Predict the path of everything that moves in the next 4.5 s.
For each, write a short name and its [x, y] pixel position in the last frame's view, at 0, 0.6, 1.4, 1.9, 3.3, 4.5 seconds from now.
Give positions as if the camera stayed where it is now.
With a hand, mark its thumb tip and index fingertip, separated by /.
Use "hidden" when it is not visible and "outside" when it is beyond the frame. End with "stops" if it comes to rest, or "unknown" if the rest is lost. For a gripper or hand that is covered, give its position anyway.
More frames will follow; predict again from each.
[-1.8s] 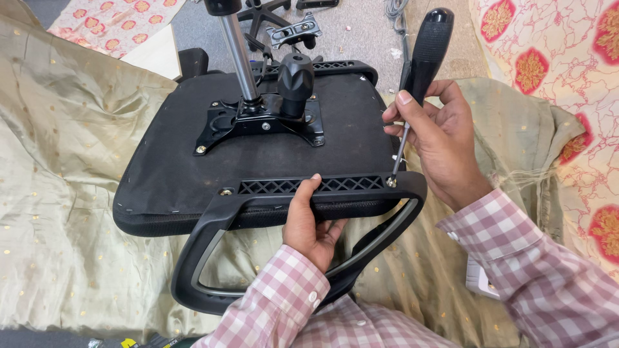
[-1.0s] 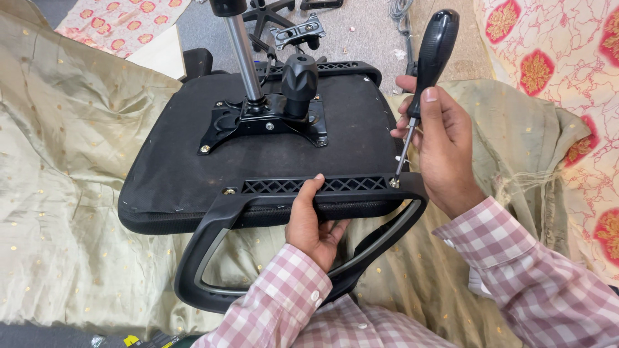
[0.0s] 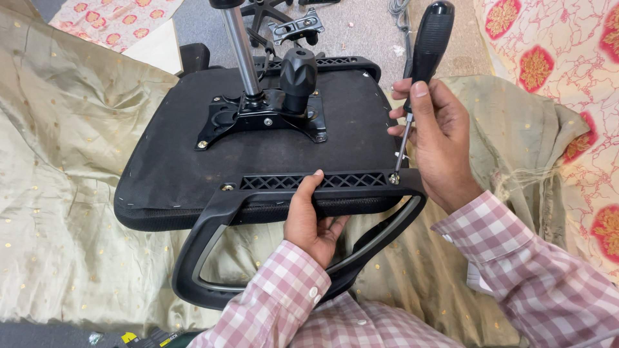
black-handled screwdriver: [420, 79] [417, 82] [440, 61] [426, 77] [433, 86] [420, 88]
right hand: [419, 87]/[402, 89] [426, 77]/[418, 82] [429, 67]/[440, 44] [420, 94]/[417, 70] [405, 101]/[406, 89] [397, 110]/[408, 88]

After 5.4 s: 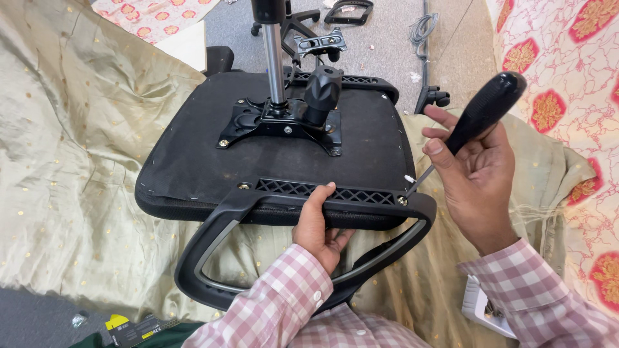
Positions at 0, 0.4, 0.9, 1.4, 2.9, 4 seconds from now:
black-handled screwdriver: [464, 130] [446, 118] [443, 117] [450, 124] [455, 136] [442, 145]
right hand: [432, 144]/[450, 121] [442, 141]/[435, 116] [432, 137]/[428, 114] [443, 140]/[429, 129] [426, 149]/[440, 125] [423, 162]/[439, 140]

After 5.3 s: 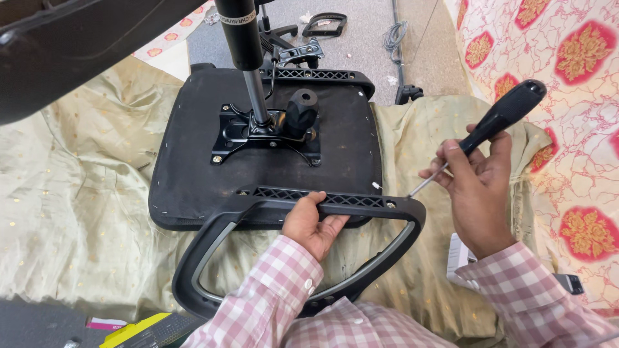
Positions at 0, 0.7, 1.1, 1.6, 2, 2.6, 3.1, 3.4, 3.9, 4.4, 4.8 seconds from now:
black-handled screwdriver: [476, 138] [439, 200] [433, 200] [419, 214] [433, 206] [440, 213] [435, 225] [430, 223] [407, 235] [461, 225] [389, 178]
black loop armrest with silver trim: [295, 249] [297, 255] [293, 260] [301, 256] [303, 245] [299, 246] [316, 247] [303, 256] [271, 269] [276, 278] [253, 283]
metal screw: [391, 205] [395, 210] [393, 222] [406, 244] [411, 236] [379, 215] [349, 196] [226, 176] [139, 177] [119, 166] [119, 166]
left hand: [320, 193]/[330, 197] [319, 199]/[325, 194] [311, 212]/[318, 201] [320, 214]/[329, 207] [335, 212]/[347, 233] [421, 237]/[404, 232] [336, 194]/[338, 193] [221, 176]/[233, 170] [144, 182]/[146, 177] [139, 232]/[153, 224] [140, 269]/[147, 261]
right hand: [451, 148]/[468, 135] [405, 204]/[426, 212] [402, 213]/[432, 213] [396, 231]/[417, 229] [405, 222]/[430, 217] [412, 210]/[419, 224] [390, 231]/[431, 237] [386, 232]/[429, 240] [366, 246]/[404, 257] [427, 252]/[458, 269] [379, 192]/[381, 206]

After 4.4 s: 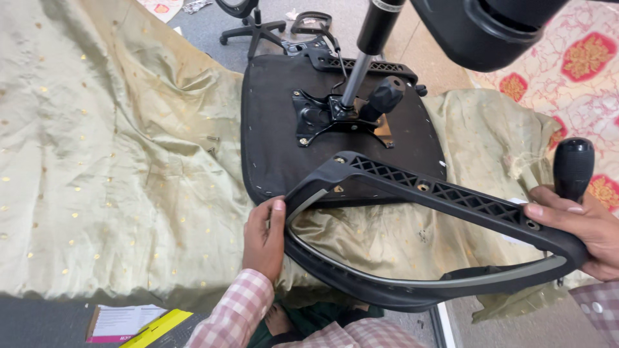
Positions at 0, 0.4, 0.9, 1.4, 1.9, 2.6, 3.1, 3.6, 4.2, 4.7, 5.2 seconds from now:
black-handled screwdriver: [571, 184] [506, 150] [379, 194] [359, 232] [374, 234] [468, 187] [485, 155] outside [608, 59] [548, 88] outside
black loop armrest with silver trim: [421, 237] [383, 253] [148, 216] [86, 218] [87, 201] [158, 125] stops
black office chair seat with gas lift: [340, 130] [340, 130] [340, 130] [340, 130] [340, 130] [347, 138] [361, 140] [404, 123] [399, 89] [366, 126] [405, 100]
black five-star chair base with casters: [493, 24] [493, 24] [493, 24] [493, 24] [493, 24] [479, 2] outside outside outside outside outside
left hand: [279, 204]/[278, 198] [287, 238]/[274, 235] [132, 282]/[134, 298] [92, 274]/[106, 292] [108, 264]/[74, 303] [289, 194]/[248, 179] [328, 151]/[292, 120] [407, 44]/[375, 22] [377, 51]/[340, 33] [398, 32]/[377, 39] [396, 35]/[374, 22]
right hand: [537, 208]/[568, 218] [496, 162]/[493, 174] [358, 193]/[359, 206] [341, 228]/[347, 237] [357, 229]/[360, 239] [456, 174]/[446, 185] [475, 143]/[464, 147] outside [574, 36]/[521, 42] [520, 76]/[503, 67] outside

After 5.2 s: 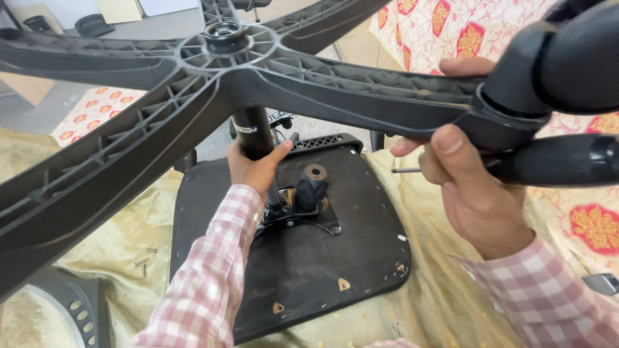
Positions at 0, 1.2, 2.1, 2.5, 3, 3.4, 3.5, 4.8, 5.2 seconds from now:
black-handled screwdriver: [527, 164] [510, 187] [279, 233] [262, 235] [260, 228] [253, 231] [249, 235] [265, 225] [277, 255]
black office chair seat with gas lift: [290, 237] [296, 241] [319, 241] stops
black five-star chair base with casters: [227, 53] [227, 81] [234, 140] [234, 140] [234, 140] [234, 140] [234, 140] [234, 140] [254, 84]
left hand: [289, 146]/[267, 135] [298, 158]/[285, 148] [281, 296]/[273, 260] [282, 297]/[275, 259] [283, 298]/[276, 258] [281, 289]/[272, 259] [279, 277]/[270, 255] [280, 265]/[278, 258] [280, 267]/[281, 260]
right hand: [453, 137]/[458, 79] [473, 149]/[450, 98] [268, 238]/[275, 204] [252, 239]/[252, 213] [250, 235]/[252, 210] [238, 223]/[246, 213] [234, 225]/[242, 215] [240, 229]/[256, 243] [208, 243]/[213, 188]

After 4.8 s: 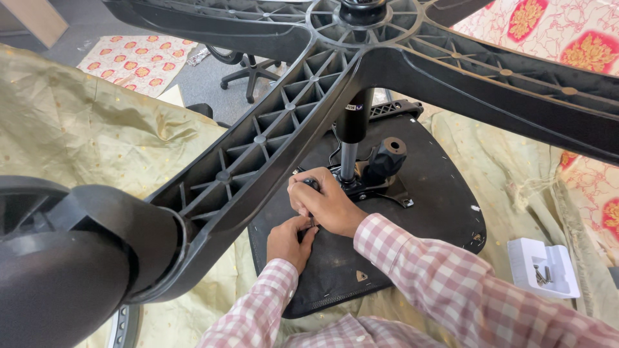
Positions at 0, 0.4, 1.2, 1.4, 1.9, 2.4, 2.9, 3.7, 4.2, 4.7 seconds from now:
black-handled screwdriver: [309, 189] [313, 220] [312, 215] [310, 210] [310, 210] [296, 202] [291, 206] [312, 198] [313, 209] [322, 203]
black five-star chair base with casters: [363, 24] [372, 29] stops
right hand: [293, 189]/[308, 206] [299, 200]/[295, 144] [297, 132]/[264, 142] [289, 124]/[268, 143] [270, 112]/[258, 137] [266, 200]/[265, 195] [270, 211]/[285, 198] [301, 178]/[298, 179] [289, 166]/[303, 199] [308, 169]/[314, 181]

